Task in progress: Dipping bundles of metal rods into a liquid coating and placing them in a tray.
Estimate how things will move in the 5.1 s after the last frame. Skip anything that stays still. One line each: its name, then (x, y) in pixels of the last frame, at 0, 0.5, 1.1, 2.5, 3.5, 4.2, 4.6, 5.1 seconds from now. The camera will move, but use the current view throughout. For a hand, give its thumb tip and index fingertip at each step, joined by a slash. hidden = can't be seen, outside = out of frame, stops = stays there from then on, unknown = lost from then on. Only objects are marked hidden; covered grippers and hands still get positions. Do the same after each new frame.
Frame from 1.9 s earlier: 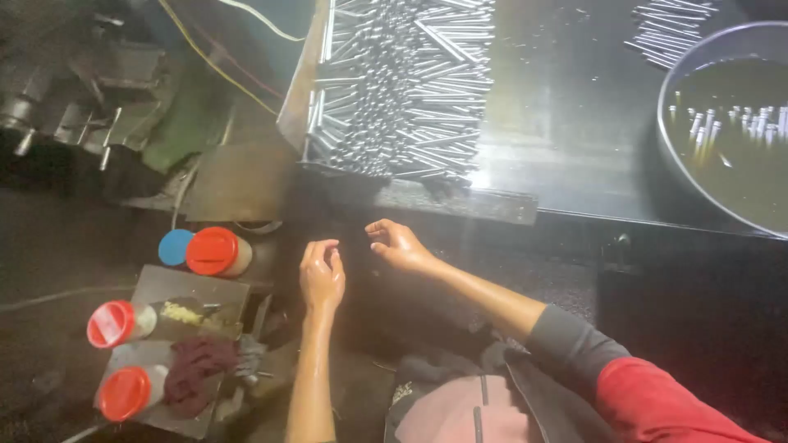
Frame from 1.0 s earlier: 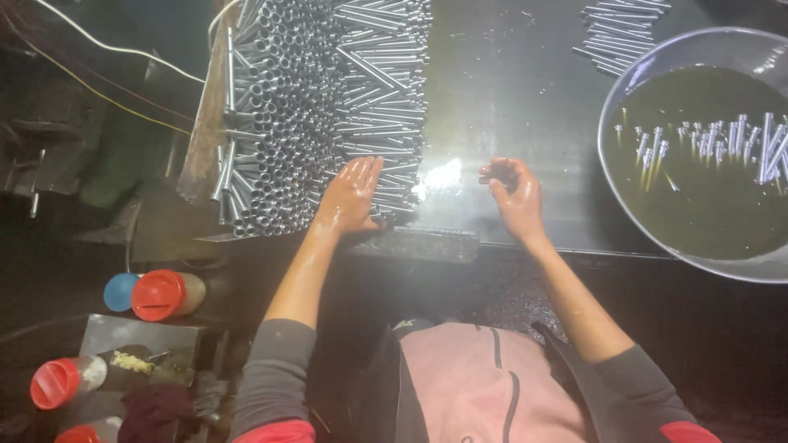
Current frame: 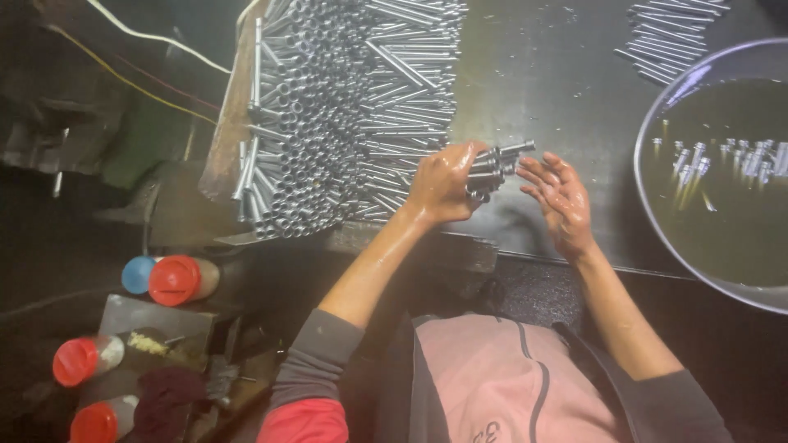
bundle of metal rods: (488, 169) (543, 183) (549, 143) (691, 162) (676, 173) stops
bundle of metal rods: hidden hidden hidden hidden hidden (394, 27) (391, 48) outside
left hand: (481, 194)/(485, 154) (559, 216)/(558, 163) (605, 157)/(587, 157) (739, 178)/(732, 179) (405, 178)/(404, 79) (412, 87)/outside (398, 82)/(409, 39) (448, 5)/outside
right hand: (546, 190)/(546, 154) (542, 194)/(556, 167) (622, 152)/(607, 160) (726, 179)/(759, 140) (741, 131)/(755, 105) (732, 184)/(748, 160) (753, 193)/(771, 166) (787, 173)/outside

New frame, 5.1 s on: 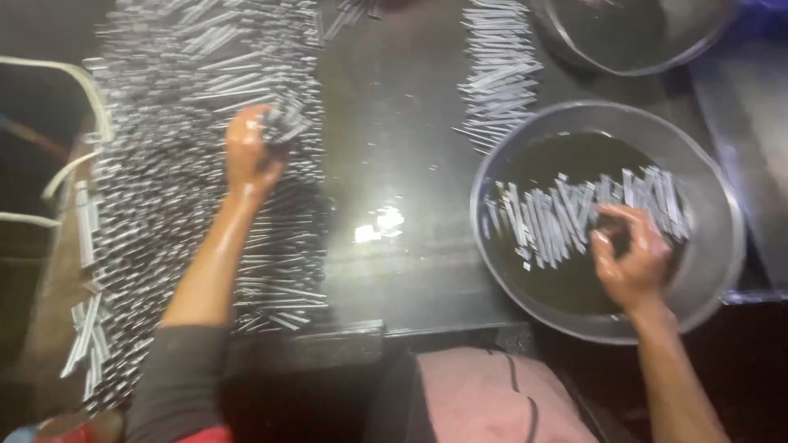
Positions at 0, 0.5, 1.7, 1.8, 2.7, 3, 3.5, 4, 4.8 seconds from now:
bundle of metal rods: (281, 126) (418, 221) (589, 214) (603, 213) hidden hidden hidden hidden hidden
row of metal rods: (634, 199) (634, 199) (634, 199) (634, 199) (595, 210) (577, 218) (574, 218) (581, 218) (585, 217)
left hand: (284, 131)/(271, 108) (442, 236)/(427, 219) (619, 203)/(598, 212) (621, 213)/(602, 212) (615, 221)/(617, 154) (597, 211)/(603, 164) (595, 218)/(611, 159) (601, 209)/(610, 167) (606, 201)/(602, 160)
right hand: (603, 231)/(603, 212) (492, 267)/(491, 231) (605, 232)/(612, 190) (615, 232)/(615, 186) (591, 246)/(616, 217) (587, 236)/(604, 203) (605, 270)/(591, 299) (576, 275)/(616, 272) (603, 293)/(616, 289)

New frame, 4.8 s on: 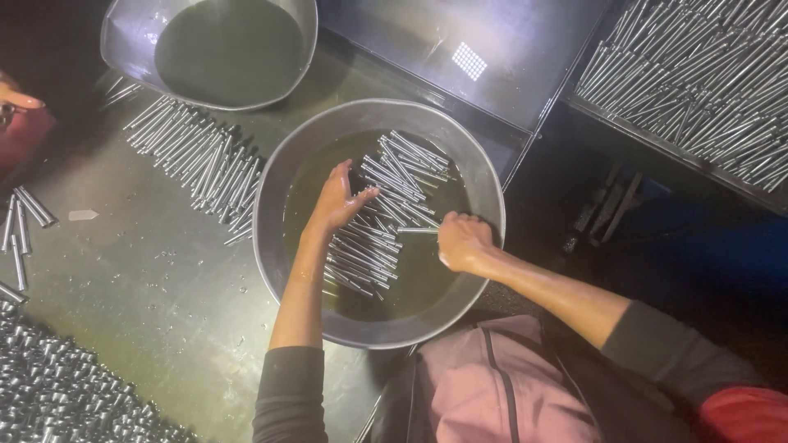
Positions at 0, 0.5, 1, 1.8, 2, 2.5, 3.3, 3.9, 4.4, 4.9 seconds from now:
left hand: (379, 193)/(349, 162) (382, 174)/(357, 152) (376, 155)/(372, 151) (398, 196)/(364, 154) (395, 193)/(365, 153) (356, 158)/(356, 160) (375, 197)/(368, 159) (373, 177)/(356, 135) (395, 162)/(370, 146) (397, 155)/(377, 142)
right hand: (450, 247)/(455, 233) (441, 156)/(445, 144) (441, 211)/(459, 225) (417, 251)/(442, 229) (413, 260)/(429, 235) (431, 259)/(436, 234) (453, 245)/(459, 232) (402, 180)/(414, 164) (423, 171)/(440, 154) (424, 174)/(443, 187)

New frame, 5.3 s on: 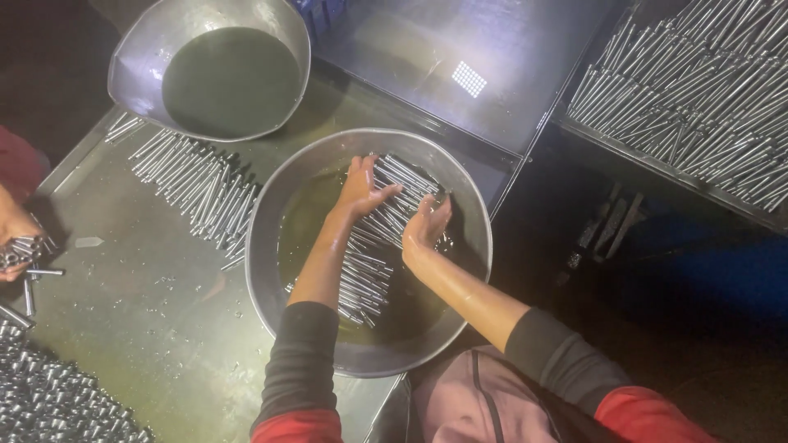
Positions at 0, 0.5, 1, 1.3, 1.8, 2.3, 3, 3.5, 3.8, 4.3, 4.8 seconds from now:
row of metal rods: (382, 228) (374, 233) (373, 234) (368, 237) (368, 235) (372, 232) (369, 235) (374, 231) (372, 228) (375, 228) (365, 228)
left hand: (404, 192)/(376, 159) (394, 196)/(358, 176) (375, 203)/(350, 185) (349, 191)/(343, 196) (337, 204)/(348, 209) (346, 205)/(354, 208) (359, 199)/(350, 198) (356, 173)/(359, 172) (352, 168)/(366, 173) (371, 160)/(372, 155) (358, 246)/(333, 236)
right hand: (432, 196)/(447, 196) (437, 225)/(451, 231) (415, 260)/(433, 252) (416, 258)/(414, 249) (414, 242)/(433, 236) (395, 243)/(415, 255) (410, 227)/(426, 240) (427, 213)/(441, 226) (415, 207)/(432, 211) (423, 193)/(442, 192) (411, 254)/(422, 262)

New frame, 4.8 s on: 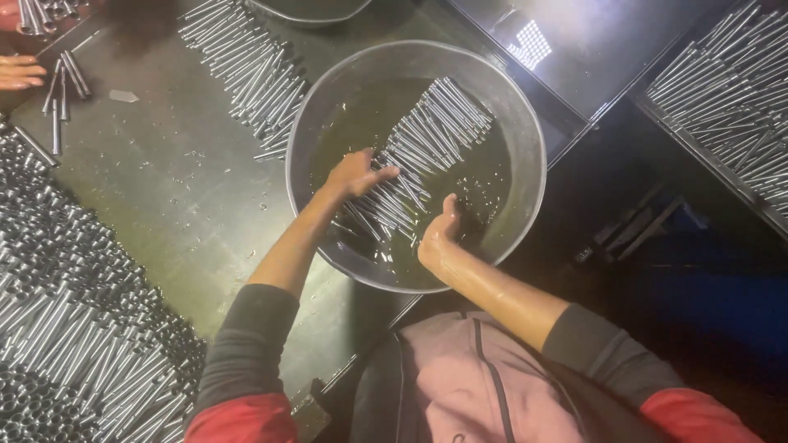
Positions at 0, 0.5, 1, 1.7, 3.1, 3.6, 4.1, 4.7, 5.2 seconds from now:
left hand: (401, 169)/(374, 156) (400, 159)/(374, 148) (388, 165)/(377, 151) (355, 153)/(355, 163) (364, 155)/(358, 148) (353, 155)/(350, 166) (381, 163)/(357, 142) (396, 157)/(378, 140) (402, 189)/(391, 183)
right hand: (455, 190)/(458, 204) (436, 185)/(451, 199) (433, 188)/(445, 207) (433, 203)/(443, 217) (462, 170)/(467, 165) (418, 196)/(421, 190) (447, 191)/(468, 184) (437, 181)/(456, 191) (459, 180)/(461, 185)

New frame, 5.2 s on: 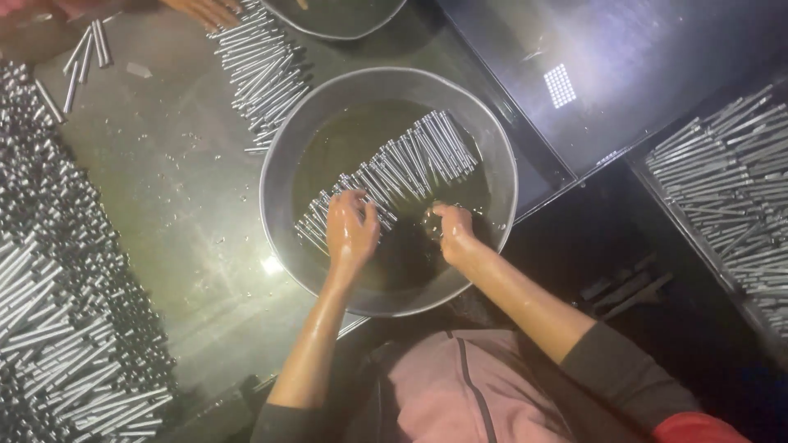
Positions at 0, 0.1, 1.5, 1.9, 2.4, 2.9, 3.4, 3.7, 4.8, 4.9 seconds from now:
left hand: (369, 207)/(360, 198) (374, 219)/(352, 208) (371, 218)/(329, 229) (367, 224)/(339, 224) (366, 209)/(316, 222) (397, 209)/(360, 205) (405, 195)/(361, 187) (420, 207)/(385, 188) (450, 175)/(425, 153) (453, 175)/(430, 155)
right hand: (436, 208)/(441, 213) (426, 195)/(423, 192) (290, 173)/(298, 180) (331, 155)/(324, 160) (284, 178)/(288, 191) (345, 134)/(346, 135) (362, 171)/(367, 179) (354, 133)/(352, 138) (345, 140)/(355, 143) (388, 140)/(402, 144)

